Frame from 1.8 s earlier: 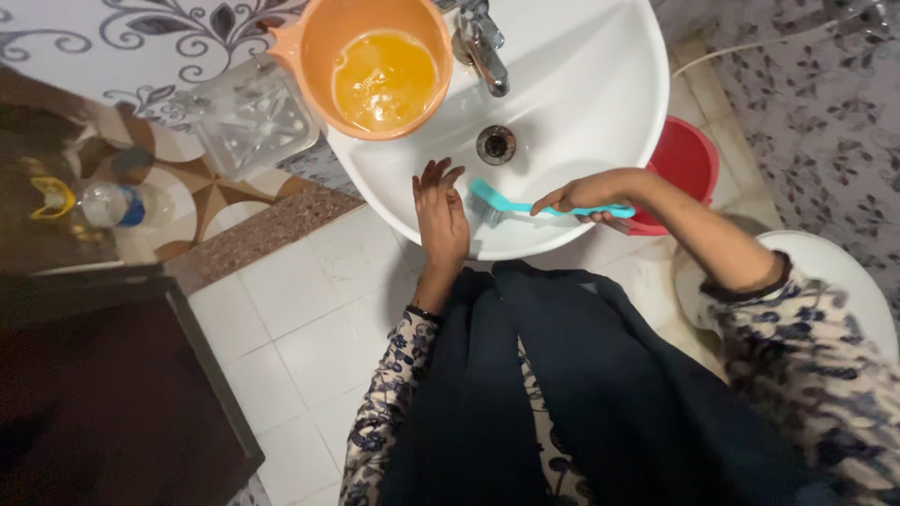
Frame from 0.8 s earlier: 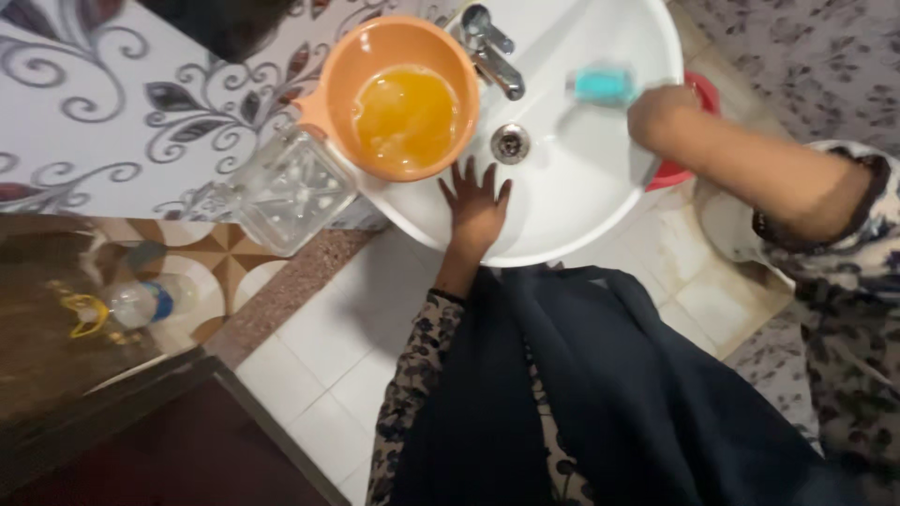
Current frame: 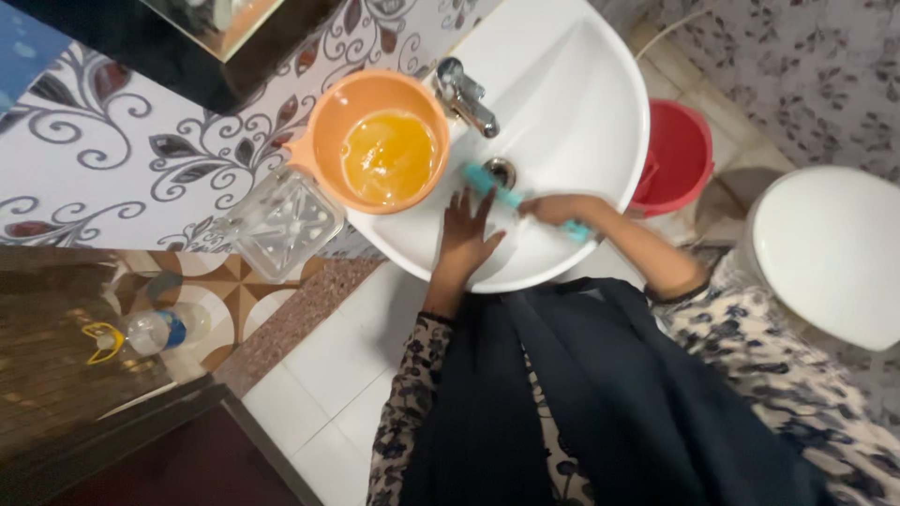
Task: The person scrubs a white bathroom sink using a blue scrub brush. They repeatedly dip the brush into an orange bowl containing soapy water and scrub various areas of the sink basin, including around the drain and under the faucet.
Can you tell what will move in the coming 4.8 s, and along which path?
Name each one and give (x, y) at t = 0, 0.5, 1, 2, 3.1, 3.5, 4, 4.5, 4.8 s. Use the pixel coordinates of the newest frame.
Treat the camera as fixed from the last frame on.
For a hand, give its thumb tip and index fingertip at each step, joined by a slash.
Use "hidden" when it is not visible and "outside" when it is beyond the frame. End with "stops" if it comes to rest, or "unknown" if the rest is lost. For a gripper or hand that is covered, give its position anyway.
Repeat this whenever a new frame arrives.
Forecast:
turquoise scrub brush: (523, 205) (522, 226) (555, 210) (498, 260) (572, 200) (577, 168) (602, 180) (577, 157) (566, 167)
left hand: (504, 233)/(492, 190) (515, 239)/(526, 220) (541, 234)/(545, 212) (451, 208)/(447, 193) (509, 220)/(494, 218) (505, 219)/(497, 221) (508, 220)/(500, 218) (514, 227)/(500, 223) (515, 226)/(496, 214)
right hand: (531, 214)/(509, 218) (554, 282)/(532, 238) (564, 224)/(554, 215) (514, 297)/(510, 290) (539, 264)/(547, 260) (538, 231)/(542, 231) (580, 234)/(578, 224) (557, 220)/(564, 216) (565, 223)/(564, 219)

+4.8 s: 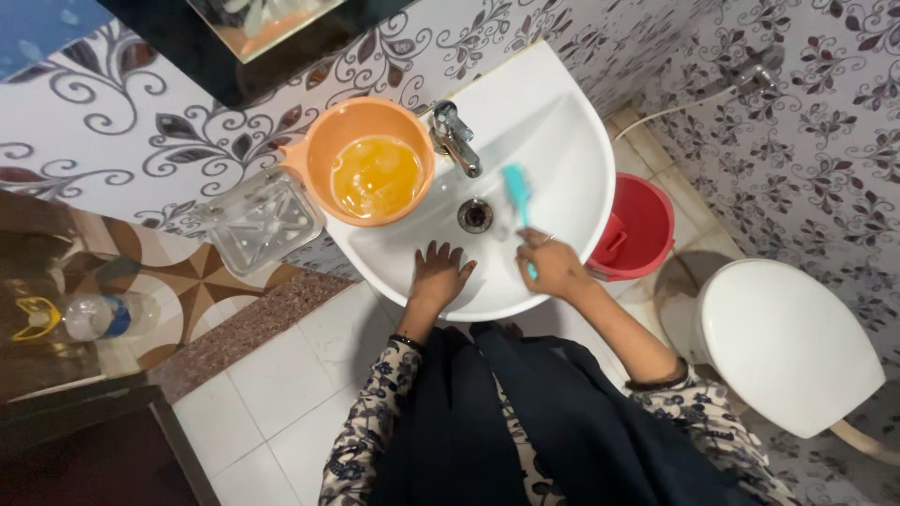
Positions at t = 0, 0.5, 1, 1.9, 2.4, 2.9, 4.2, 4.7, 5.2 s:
turquoise scrub brush: (525, 221) (498, 242) (456, 265) (481, 249) (446, 293) (495, 257) (555, 186) (508, 203) (497, 222)
left hand: (472, 267)/(457, 252) (470, 270)/(460, 243) (441, 251)/(428, 223) (425, 242)/(427, 230) (409, 234)/(421, 221) (416, 247)/(418, 236) (452, 261)/(448, 249) (448, 265)/(439, 256) (447, 262)/(437, 252)
right hand: (516, 270)/(516, 267) (520, 283)/(512, 278) (493, 292)/(484, 289) (512, 266)/(488, 258) (480, 319)/(470, 319) (513, 279)/(502, 273) (563, 236)/(555, 234) (546, 196)/(517, 201) (525, 235)/(505, 237)

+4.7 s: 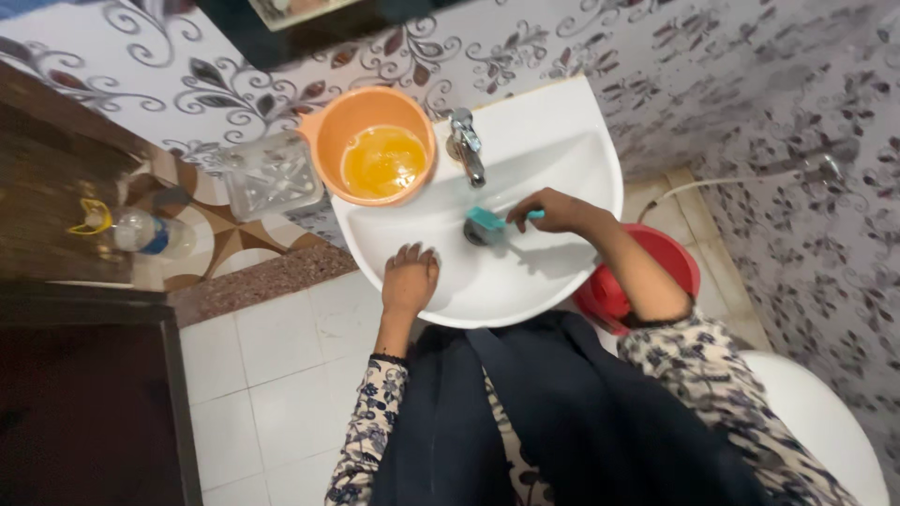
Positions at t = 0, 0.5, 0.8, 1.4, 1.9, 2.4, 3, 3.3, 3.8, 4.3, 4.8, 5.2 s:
turquoise scrub brush: (506, 219) (491, 235) (480, 272) (448, 265) (470, 286) (432, 202) (368, 144) (538, 185) (470, 298) (466, 297) (491, 257) (459, 258)
left hand: (432, 261)/(428, 251) (430, 258)/(426, 246) (413, 250)/(424, 237) (391, 253)/(401, 236) (417, 265)/(421, 250) (412, 260)/(414, 245) (406, 253)/(406, 241) (417, 255)/(414, 248) (436, 250)/(435, 238) (415, 242)/(418, 227) (388, 233)/(401, 226) (411, 245)/(406, 230)
right hand: (545, 222)/(516, 220) (514, 255)/(495, 252) (492, 296)/(486, 291) (451, 301)/(444, 297) (493, 310)/(482, 309) (470, 275)/(470, 276) (421, 166)/(390, 173) (610, 229)/(586, 245) (501, 320)/(489, 315) (508, 336)/(492, 327) (500, 303)/(491, 296) (476, 290)/(469, 286)

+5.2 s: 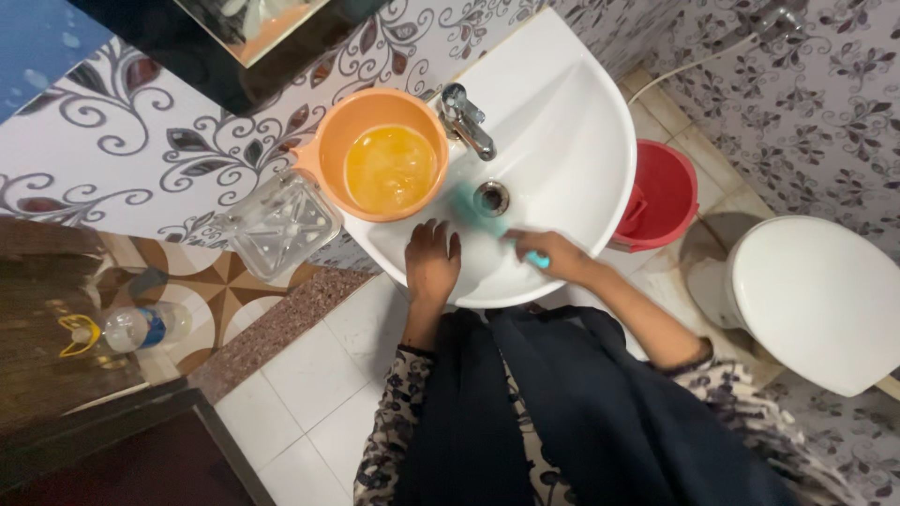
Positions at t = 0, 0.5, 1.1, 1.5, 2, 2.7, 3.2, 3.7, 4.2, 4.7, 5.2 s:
turquoise scrub brush: (503, 232) (563, 184) (537, 245) (527, 238) (535, 176) (541, 261) (497, 279) (475, 251) (493, 223) (484, 252) (525, 244)
right hand: (532, 256)/(523, 254) (578, 245)/(566, 236) (559, 259)/(549, 259) (532, 268)/(521, 258) (514, 231)/(515, 232) (556, 281)/(538, 273) (522, 299)/(508, 293) (503, 276)/(483, 266) (494, 252)/(484, 243) (505, 244)/(489, 250) (559, 245)/(526, 240)

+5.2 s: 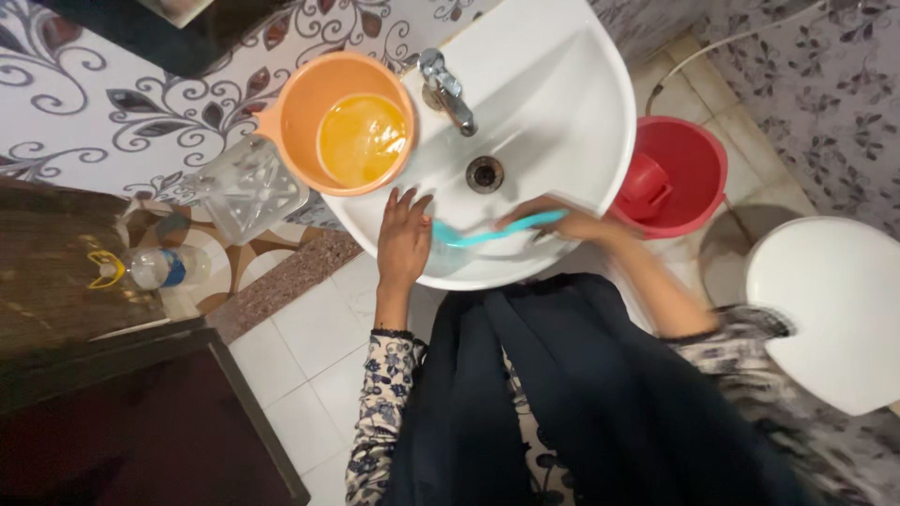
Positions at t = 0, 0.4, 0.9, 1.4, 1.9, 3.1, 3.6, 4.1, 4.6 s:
turquoise scrub brush: (498, 232) (540, 221) (464, 258) (487, 214) (558, 153) (631, 111) (558, 171) (495, 232) (502, 193)
left hand: (424, 220)/(427, 197) (412, 217)/(399, 187) (409, 224)/(401, 190) (444, 231)/(425, 210) (451, 235)/(433, 211) (464, 237)/(443, 220) (467, 246)/(452, 224) (471, 253)/(452, 213) (424, 246)/(401, 200)
right hand: (533, 236)/(499, 228) (557, 215)/(538, 214) (488, 278)/(472, 265) (498, 239)/(486, 234) (572, 204)/(552, 192) (648, 128)/(624, 126) (570, 205)/(550, 188) (524, 246)/(508, 232) (522, 228)/(502, 202)

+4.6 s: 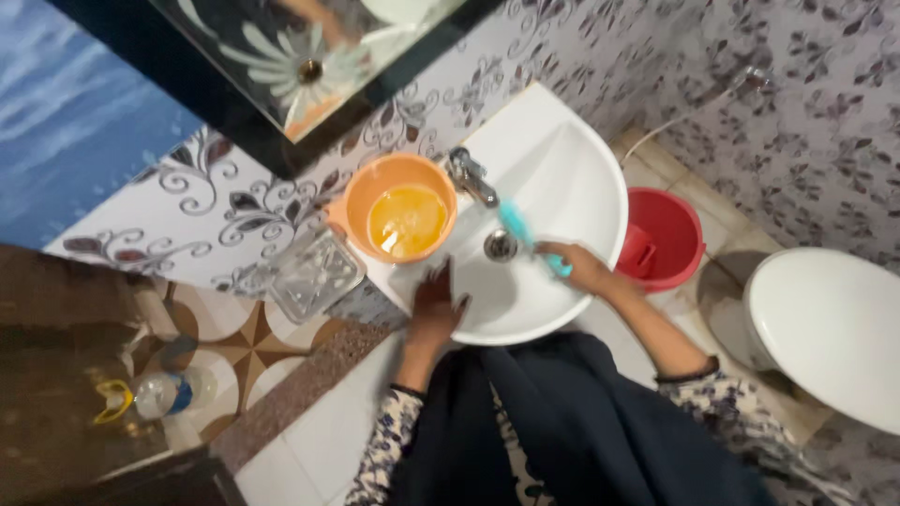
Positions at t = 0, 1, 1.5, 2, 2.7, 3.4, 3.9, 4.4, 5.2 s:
turquoise scrub brush: (533, 245) (561, 275) (568, 254) (581, 221) (558, 219) (491, 292) (516, 277) (545, 291) (525, 277)
left hand: (470, 298)/(446, 259) (456, 284)/(437, 266) (454, 282)/(434, 267) (453, 284)/(434, 268) (456, 287)/(440, 274) (455, 284)/(438, 271) (452, 279)/(429, 258) (433, 269)/(439, 261) (448, 263)/(423, 249)
right hand: (555, 273)/(534, 252) (584, 278)/(565, 271) (583, 290)/(563, 270) (586, 263)/(568, 253) (576, 256)/(556, 236) (517, 313)/(505, 305) (533, 308)/(517, 290) (556, 283)/(550, 291) (551, 298)/(527, 281)

